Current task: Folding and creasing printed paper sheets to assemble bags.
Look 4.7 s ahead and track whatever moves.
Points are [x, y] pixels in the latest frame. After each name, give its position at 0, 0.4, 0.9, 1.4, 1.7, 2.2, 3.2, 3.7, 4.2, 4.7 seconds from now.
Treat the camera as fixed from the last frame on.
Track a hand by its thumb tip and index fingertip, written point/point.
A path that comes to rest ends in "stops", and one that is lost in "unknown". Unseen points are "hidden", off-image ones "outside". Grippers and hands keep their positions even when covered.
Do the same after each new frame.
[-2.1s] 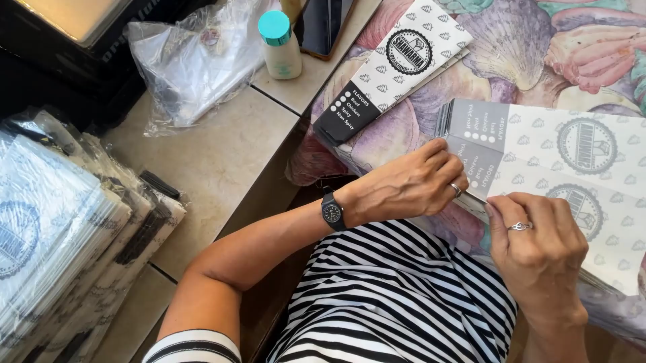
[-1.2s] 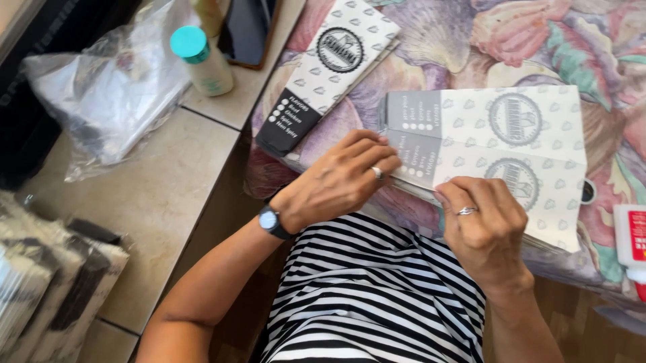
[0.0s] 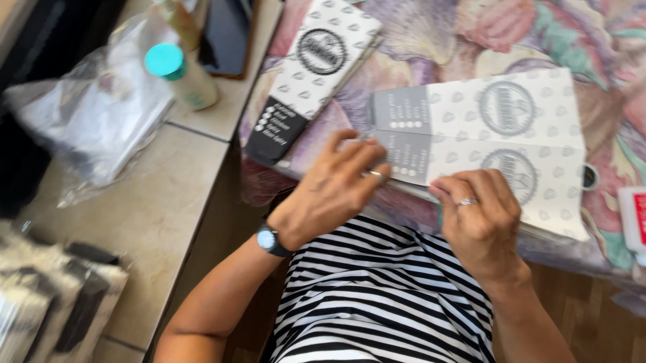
left hand: [383, 176]/[389, 172] [381, 171]/[387, 167] [384, 169]/[383, 167] [388, 162]/[375, 166] [384, 164]/[371, 167] [384, 163]/[373, 167] [385, 197]/[440, 184] [389, 194]/[447, 187] [422, 229]/[474, 189] [420, 213]/[484, 195]
right hand: [431, 182]/[437, 184] [442, 184]/[440, 188] [435, 189]/[440, 190] [439, 176]/[447, 179] [440, 179]/[442, 179] [441, 182]/[440, 182] [464, 196]/[475, 193] [463, 195]/[478, 193] [485, 201]/[493, 198] [515, 212]/[525, 208]

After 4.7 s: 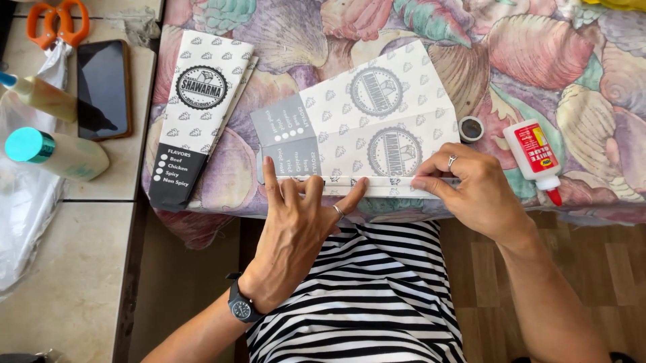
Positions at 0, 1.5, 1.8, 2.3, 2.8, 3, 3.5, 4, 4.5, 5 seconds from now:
printed shawarma paper sheet: [360, 126] [361, 127] [360, 127] [358, 128] [354, 131] [352, 130] [345, 130] [341, 138] [346, 133] [352, 134]
small round black and white cap: [470, 129] [431, 162] [449, 178] [465, 183] [412, 185] [415, 183] [370, 183] [306, 187] [279, 176] [256, 167]
left hand: [332, 210]/[370, 179] [298, 198]/[373, 176] [299, 200]/[371, 177] [297, 203]/[371, 176] [306, 203]/[368, 177] [312, 204]/[368, 178] [303, 184]/[320, 175] [289, 182]/[320, 176] [355, 199]/[352, 182] [342, 185]/[338, 173]
right hand: [412, 184]/[418, 178] [423, 184]/[429, 165] [446, 188]/[447, 179] [458, 193]/[465, 181] [404, 197]/[408, 185] [409, 196]/[410, 182] [366, 200]/[363, 171] [307, 195]/[303, 159] [358, 191]/[361, 185] [355, 192]/[359, 183]

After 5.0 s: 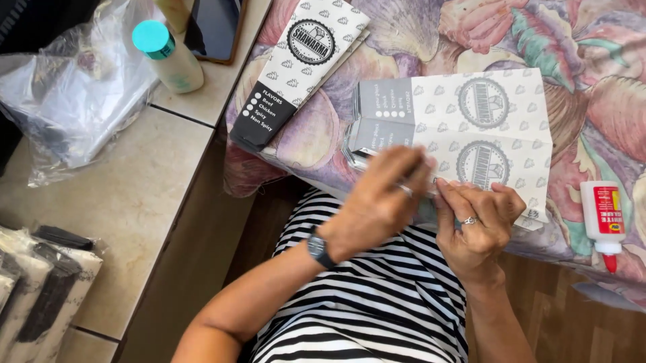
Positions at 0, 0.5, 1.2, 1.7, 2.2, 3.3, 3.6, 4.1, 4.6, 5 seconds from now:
printed shawarma paper sheet: [454, 135] [455, 135] [462, 135] [462, 133] [614, 76] [459, 129] [470, 140] stops
small round black and white cap: [347, 136] [325, 121] [320, 121] stops
left hand: [433, 180]/[435, 167] [328, 128]/[336, 104] [359, 159]/[352, 169] [413, 188]/[414, 173] [409, 188]/[410, 170] [429, 191]/[417, 142] [430, 193]/[414, 144] [392, 138]/[393, 137] [391, 127]/[392, 133] [395, 119]/[395, 133]
right hand: [434, 192]/[442, 183] [432, 197]/[441, 182] [437, 184]/[446, 181] [440, 178]/[447, 180] [641, 116]/[631, 121] [470, 62]/[474, 58] [447, 145]/[445, 148] [428, 154]/[431, 157] [498, 189]/[496, 189] [495, 196]/[497, 192]

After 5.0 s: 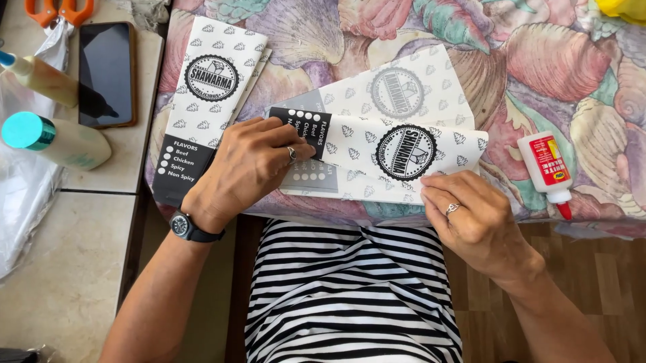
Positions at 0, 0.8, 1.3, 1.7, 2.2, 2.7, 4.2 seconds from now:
printed shawarma paper sheet: [378, 146] [387, 172] [383, 170] [370, 172] [368, 167] [339, 173] [351, 170]
small round black and white cap: [238, 159] [238, 159] [238, 159] [238, 159] [235, 169] [351, 153] [432, 134]
left hand: [303, 142]/[307, 156] [324, 182]/[319, 192] [326, 184]/[323, 183] [355, 212]/[360, 180] [343, 223]/[375, 193] [335, 203]/[354, 183] [336, 203]/[361, 183]
right hand: [425, 190]/[423, 188] [442, 190]/[440, 194] [460, 195]/[424, 199] [420, 232]/[422, 202] [243, 185]/[229, 166] [358, 153]/[336, 152] [437, 151]/[424, 134]

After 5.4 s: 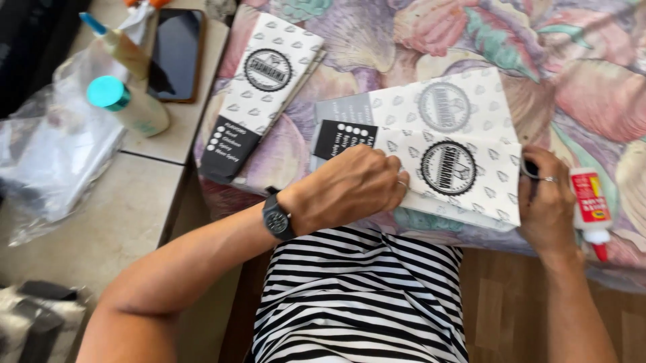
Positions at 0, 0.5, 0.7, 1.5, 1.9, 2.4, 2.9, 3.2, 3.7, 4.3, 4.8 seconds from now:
printed shawarma paper sheet: [422, 163] [296, 40] [266, 85] stops
printed shawarma paper sheet: [419, 116] [419, 116] [419, 116] [419, 116] [421, 139] [420, 140] [422, 136] stops
left hand: [394, 175]/[379, 188] [218, 56]/[241, 34] [247, 102]/[235, 100] [290, 150]/[286, 98] [329, 185]/[332, 127] [335, 190]/[327, 140] [338, 189]/[328, 153] stops
right hand: [528, 169]/[528, 152] [531, 174]/[528, 154] [529, 173]/[528, 153] [479, 250]/[509, 180] [482, 233]/[508, 187] [483, 229]/[511, 201] [473, 210]/[495, 183] [430, 199]/[434, 189] [435, 196]/[436, 195] [432, 195]/[435, 194] [436, 186]/[442, 192]

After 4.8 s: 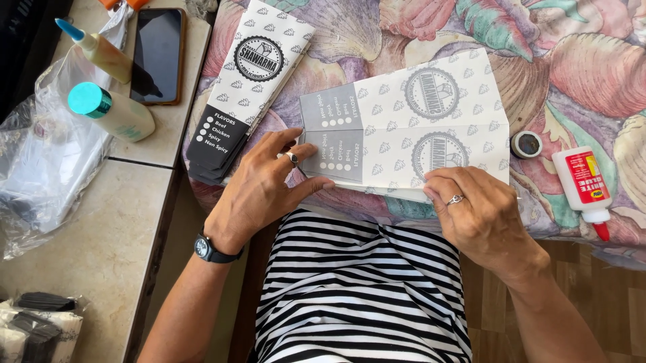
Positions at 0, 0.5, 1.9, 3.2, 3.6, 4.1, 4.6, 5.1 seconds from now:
left hand: [329, 184]/[313, 150] [335, 176]/[327, 170] [332, 183]/[328, 173] [334, 184]/[325, 169] [331, 168]/[323, 165] [327, 168]/[323, 164] [325, 174]/[321, 172] [321, 168]/[314, 174]
right hand: [428, 181]/[434, 187] [427, 180]/[435, 184] [423, 184]/[430, 187] [428, 177]/[437, 183] [414, 194]/[428, 188] [409, 193]/[424, 189] [376, 185]/[377, 190] [377, 175]/[386, 182]

